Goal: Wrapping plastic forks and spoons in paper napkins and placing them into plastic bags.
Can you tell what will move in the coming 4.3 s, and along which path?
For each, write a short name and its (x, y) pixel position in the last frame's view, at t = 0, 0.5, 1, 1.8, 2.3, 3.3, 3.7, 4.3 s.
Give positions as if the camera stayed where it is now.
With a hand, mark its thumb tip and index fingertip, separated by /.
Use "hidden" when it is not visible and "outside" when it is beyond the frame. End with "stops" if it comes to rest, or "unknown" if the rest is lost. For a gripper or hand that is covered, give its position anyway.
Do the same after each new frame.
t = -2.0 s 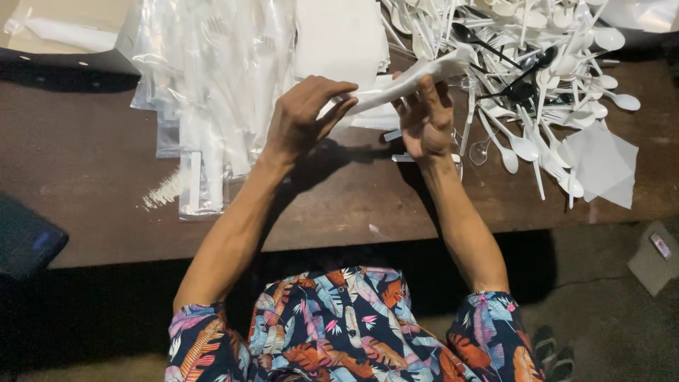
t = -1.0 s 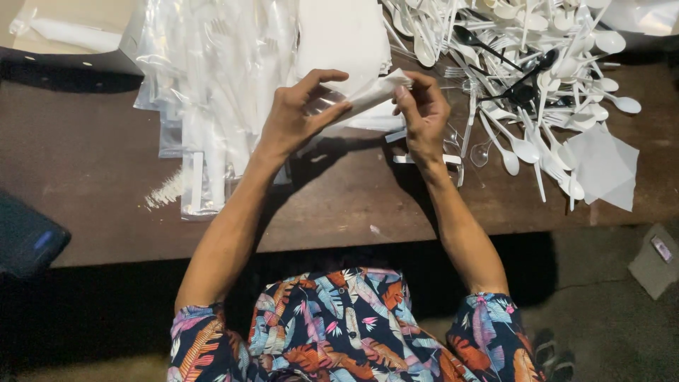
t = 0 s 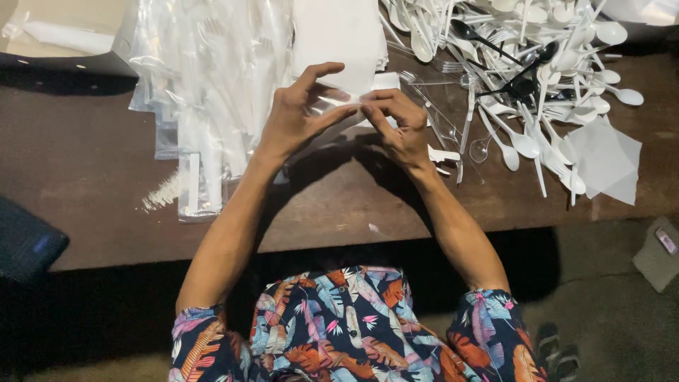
napkin-wrapped cutlery set: (329, 127) (324, 142) (330, 144) (336, 146) (347, 134) (356, 125) (382, 85) (292, 51)
clear plastic bag: (324, 129) (320, 143) (326, 146) (328, 148) (340, 140) (347, 130) (376, 87) (289, 63)
paper-wrapped toothpick: (393, 132) (393, 132) (400, 122) (373, 92) (355, 84) (323, 155) (350, 112) hidden
left hand: (352, 115)/(340, 69) (352, 112)/(346, 101) (357, 116)/(350, 107) (360, 117)/(354, 105) (356, 100)/(351, 92) (358, 100)/(341, 80) (369, 120)/(366, 119) (296, 80)/(292, 78)
right hand: (367, 107)/(362, 107) (411, 123)/(407, 113) (417, 123)/(413, 113) (402, 84)/(403, 59) (368, 65)/(360, 49) (369, 67)/(368, 59) (402, 31)/(408, 22) (305, 56)/(306, 52)

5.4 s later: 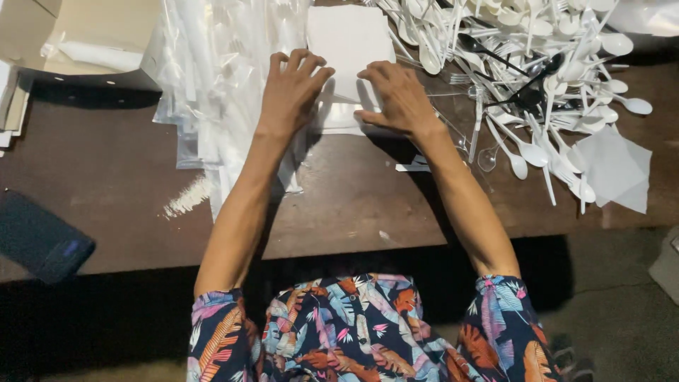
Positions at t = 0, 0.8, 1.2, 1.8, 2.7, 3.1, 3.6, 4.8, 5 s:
white paper napkin: (348, 55) (354, 78) (366, 131) (357, 187) (362, 194) stops
white plastic spoon: hidden hidden hidden hidden hidden hidden (466, 77) (470, 71) (480, 72)
left hand: (304, 92)/(329, 72) (342, 77)/(332, 60) (351, 155)/(342, 147) (352, 215)/(344, 171) (398, 146)/(401, 123) (431, 112)/(428, 99) (448, 105)/(443, 96) (452, 63)/(445, 62) (457, 61)/(448, 53)
right hand: (354, 115)/(363, 73) (373, 85)/(369, 78) (396, 155)/(376, 142) (365, 208)/(356, 171) (471, 96)/(473, 84) (475, 74)/(478, 63) (463, 86)/(473, 80) (471, 84)/(478, 78) (476, 72)/(486, 67)

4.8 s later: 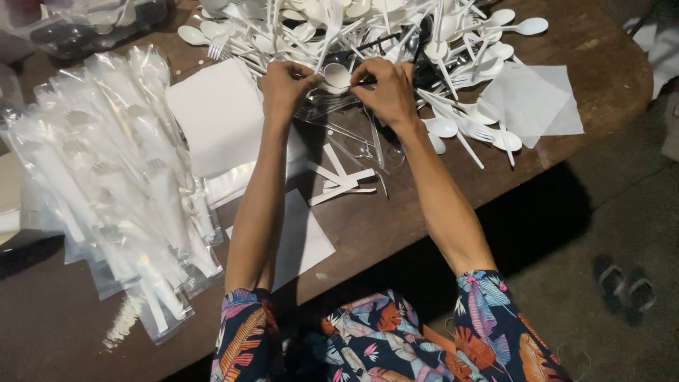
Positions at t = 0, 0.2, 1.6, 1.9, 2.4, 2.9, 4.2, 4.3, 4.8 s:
white paper napkin: (295, 239) (295, 239) (295, 239) (295, 239) (295, 239) (295, 239) (282, 249) (283, 250) (299, 244)
white plastic spoon: (342, 77) (350, 76) (290, 120) (257, 162) (268, 235) (272, 241) (244, 240) (249, 241) (239, 219)
white plastic fork: (329, 37) (308, 36) (288, 119) (255, 162) (266, 235) (269, 240) (240, 238) (246, 241) (236, 218)
left hand: (323, 77)/(316, 80) (318, 79)/(308, 74) (271, 110)/(269, 104) (236, 158)/(233, 161) (241, 235)/(232, 234) (242, 238)/(239, 238) (244, 218)/(216, 217) (258, 225)/(232, 212) (279, 234)/(274, 223)
right hand: (350, 88)/(353, 81) (346, 77)/(351, 70) (297, 131)/(295, 107) (274, 171)/(271, 161) (298, 242)/(300, 233) (296, 242)/(299, 226) (284, 266)/(275, 260) (285, 266)/(275, 261) (287, 243)/(286, 222)

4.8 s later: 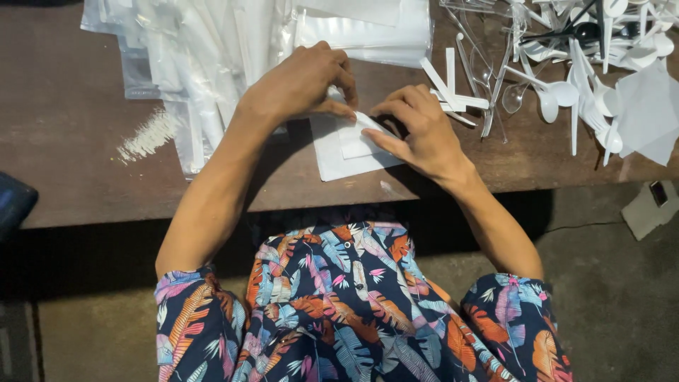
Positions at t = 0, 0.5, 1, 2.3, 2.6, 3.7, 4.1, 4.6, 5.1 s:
white paper napkin: (354, 142) (356, 127) (345, 65) (332, 40) (335, 28) (358, 68) (359, 53) (367, 23) (355, 10)
white plastic spoon: (337, 80) (343, 44) (349, 2) outside outside (329, 23) (318, 20) (302, 14) (292, 6)
white plastic fork: (334, 77) (341, 39) outside outside outside (329, 22) (317, 18) (299, 13) (289, 5)
left hand: (354, 121)/(351, 107) (355, 113)/(355, 97) outside outside outside (327, 37)/(337, 34) (351, 55)/(359, 4) (350, 25)/(330, 14) (338, 5)/(320, 5)
right hand: (367, 134)/(375, 111) (375, 125)/(380, 112) (368, 67)/(369, 65) (361, 56)/(362, 52) (384, 40)/(375, 20) (388, 51)/(379, 39) (381, 54)/(375, 42) (414, 14)/(373, 37) (394, 36)/(391, 25)

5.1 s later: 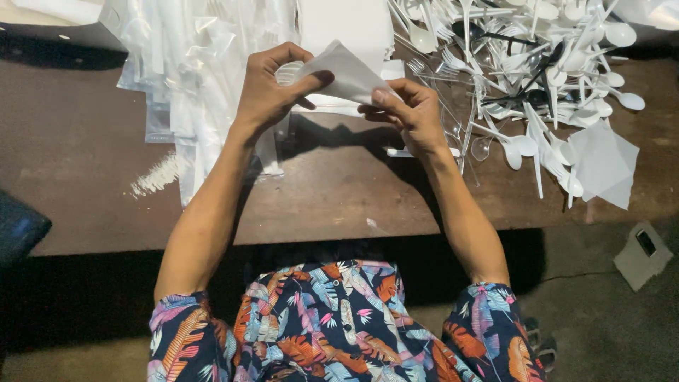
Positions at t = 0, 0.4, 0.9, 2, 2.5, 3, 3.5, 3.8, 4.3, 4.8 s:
white paper napkin: (345, 77) (352, 95) (358, 74) (349, 92) (362, 131) (354, 101) (352, 113) (364, 132) (365, 128) (344, 96)
white plastic spoon: (294, 74) (307, 83) (319, 55) (321, 68) (340, 92) (322, 69) (330, 79) (342, 90) (340, 89) (324, 70)
white plastic fork: (292, 73) (305, 82) (317, 53) (319, 66) (339, 90) (320, 67) (329, 76) (341, 87) (339, 87) (323, 68)
left hand: (330, 74)/(316, 74) (339, 93)/(332, 79) (339, 84)/(327, 68) (338, 75)/(334, 76) (356, 106)/(355, 101) (340, 80)/(331, 78) (352, 89)/(341, 83) (357, 108)/(351, 101) (358, 106)/(351, 99) (346, 77)/(334, 77)
right hand: (376, 97)/(373, 89) (357, 113)/(355, 115) (362, 103)/(360, 103) (351, 109)/(358, 90) (367, 95)/(371, 76) (362, 103)/(370, 90) (352, 106)/(356, 82) (366, 94)/(372, 72) (373, 88)/(380, 76) (351, 111)/(353, 91)

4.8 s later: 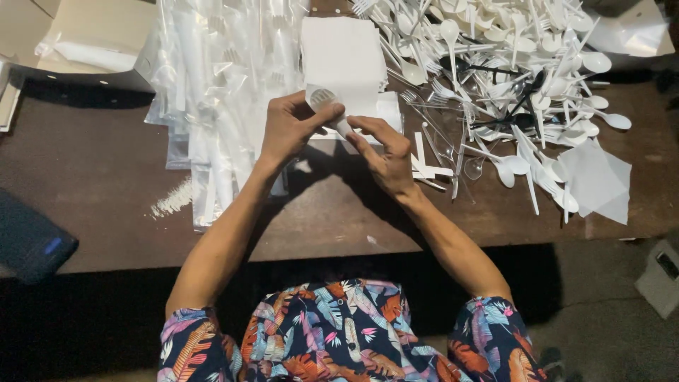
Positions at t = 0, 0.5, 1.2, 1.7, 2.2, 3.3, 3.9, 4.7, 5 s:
white paper napkin: (342, 123) (346, 141) (353, 129) (323, 103) (330, 100) (422, 101) (437, 101) (400, 110) (403, 106)
white plastic spoon: (324, 102) (333, 108) (345, 93) (306, 70) (318, 63) (455, 72) (467, 70) (422, 78) (429, 76)
white plastic fork: (323, 100) (332, 106) (345, 91) (305, 67) (317, 60) (457, 70) (469, 67) (424, 75) (432, 74)
clear plastic bag: hidden hidden hidden (371, 120) (371, 120) (371, 120) (383, 123) (346, 140) (346, 131)
left hand: (343, 107)/(333, 107) (351, 117)/(341, 113) (358, 112)/(358, 124) (317, 86)/(331, 80) (326, 93)/(326, 104) (364, 144)/(363, 138) (378, 116)/(380, 113) (367, 113)/(359, 112) (355, 101)/(355, 102)
right hand: (349, 136)/(350, 118) (347, 142)/(345, 126) (352, 132)/(354, 120) (340, 139)/(334, 138) (343, 138)/(337, 136) (435, 84)/(423, 85) (448, 83)/(435, 80) (407, 105)/(391, 99) (413, 102)/(398, 96)

